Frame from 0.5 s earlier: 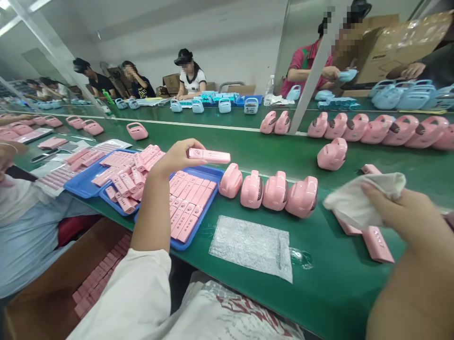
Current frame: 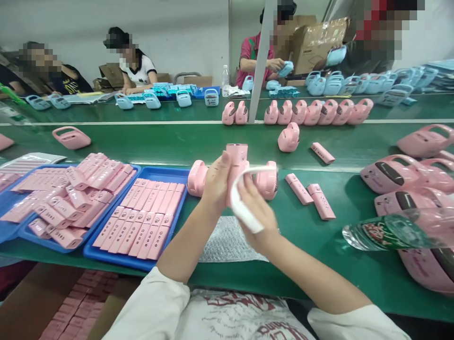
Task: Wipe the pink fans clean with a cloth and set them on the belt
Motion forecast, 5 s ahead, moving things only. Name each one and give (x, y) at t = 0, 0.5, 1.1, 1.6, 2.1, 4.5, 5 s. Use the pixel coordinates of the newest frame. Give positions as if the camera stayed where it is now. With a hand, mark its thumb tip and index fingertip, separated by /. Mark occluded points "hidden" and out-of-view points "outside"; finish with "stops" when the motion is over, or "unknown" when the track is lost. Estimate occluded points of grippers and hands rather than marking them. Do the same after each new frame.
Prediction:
white cloth: (245, 198) (233, 188) (242, 185) (269, 185) (266, 178) hidden hidden
pink stick-shaped device: (236, 168) (238, 168) (239, 167) (235, 180) (234, 177) (326, 190) (326, 190)
right hand: (240, 212)/(244, 185) (240, 213)/(230, 186) (241, 207)/(230, 187) (270, 181)/(261, 175) (265, 175)/(255, 170) unknown

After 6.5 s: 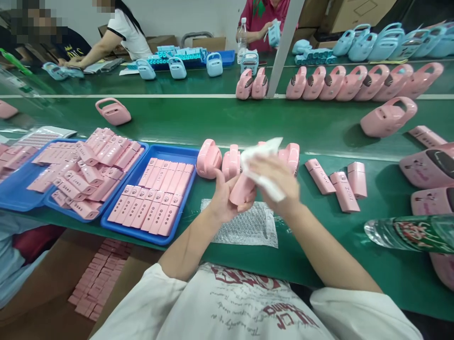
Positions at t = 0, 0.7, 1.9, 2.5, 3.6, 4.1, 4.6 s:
white cloth: (261, 166) (262, 157) (242, 191) (306, 178) (354, 183) (339, 184) (322, 184)
pink stick-shaped device: (244, 183) (231, 184) (217, 201) (232, 178) (309, 188) (295, 208) (295, 208)
pink stick-shaped device: (148, 173) (148, 173) (148, 173) (148, 173) (148, 173) (148, 173) (135, 161)
left hand: (219, 169)/(254, 184) (222, 168)/(248, 192) (215, 172)/(256, 178) (229, 171)/(255, 187) (315, 208)/(316, 190) (197, 175)/(195, 174) (136, 154)/(142, 158)
right hand: (259, 185)/(246, 175) (258, 179)/(247, 163) (244, 199)/(228, 188) (329, 168)/(317, 162) (367, 178)/(364, 170) unknown

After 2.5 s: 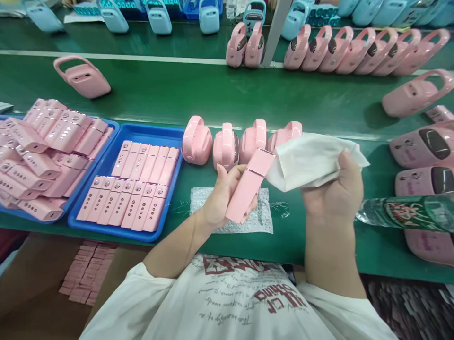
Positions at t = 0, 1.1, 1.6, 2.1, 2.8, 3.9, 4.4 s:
white cloth: (312, 161) (359, 164) (346, 166) (331, 168) (237, 188) (296, 152) (267, 180)
pink stick-shaped device: (250, 185) (308, 169) (295, 174) stops
pink stick-shaped device: (121, 159) (121, 159) (121, 159) (97, 146) (226, 197) (244, 187) (240, 186)
left hand: (225, 158)/(256, 175) (312, 191)/(313, 172) (183, 161)/(181, 160) (96, 137)/(108, 142) (198, 154)/(246, 179) (226, 172)/(251, 198) (241, 173)/(255, 194)
right hand: (343, 149)/(328, 142) (375, 159)/(374, 150) unknown

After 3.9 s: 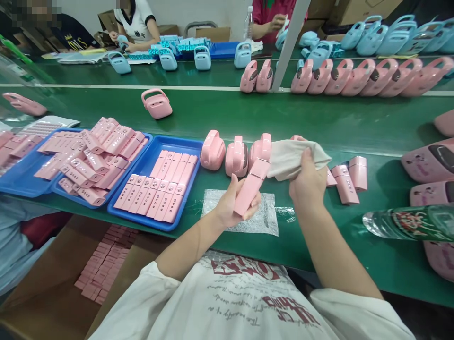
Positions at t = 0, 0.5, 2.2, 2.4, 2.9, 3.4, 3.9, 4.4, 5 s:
white cloth: (294, 158) (267, 175) (333, 180) (318, 182) (253, 191) (240, 204) (264, 188) (275, 191) (256, 205)
pink stick-shaped device: (251, 187) (248, 188) (314, 190) stops
pink fan with handle: (157, 104) (157, 104) (171, 85) (172, 76) (239, 199) (217, 199) (228, 206) (235, 192) (236, 194)
left hand: (236, 168)/(255, 193) (248, 171)/(259, 191) (157, 86)/(157, 85) (156, 80)/(155, 79) (245, 155)/(238, 158) (236, 150)/(234, 154) (249, 162)/(247, 149) (248, 226)/(226, 187) (250, 221)/(230, 182)
right hand: (300, 152)/(293, 143) (260, 191)/(249, 171) (330, 168)/(327, 171) unknown

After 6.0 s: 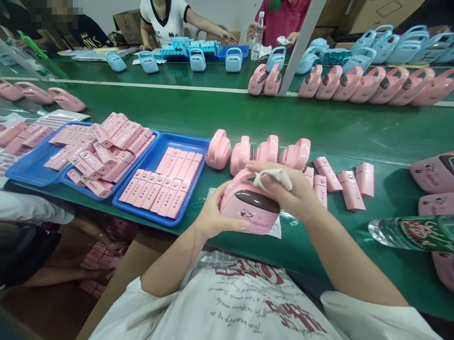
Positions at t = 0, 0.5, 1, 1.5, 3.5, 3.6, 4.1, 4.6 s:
white cloth: (274, 179) (293, 182) (270, 181) (289, 217) hidden (333, 140) (298, 118) (345, 147)
pink stick-shaped device: (320, 191) (320, 191) (320, 191) (320, 191) hidden (310, 134) (269, 120) (269, 120)
pink fan with handle: (250, 203) (252, 188) (252, 176) (254, 181) (225, 100) (227, 103) (234, 107) (234, 107)
pink fan with handle: (219, 150) (219, 150) (219, 150) (219, 150) (219, 150) (219, 150) (219, 150) (202, 156)
left hand: (251, 226)/(243, 186) (228, 183)/(238, 178) (242, 175)/(258, 178) (241, 177)/(263, 185) (230, 109)/(218, 97) (230, 115)/(218, 102) (219, 133)/(216, 132) (204, 143)/(208, 149)
right hand: (260, 180)/(246, 176) (282, 178)/(266, 165) (259, 194)/(257, 167) (268, 217)/(281, 179) unknown

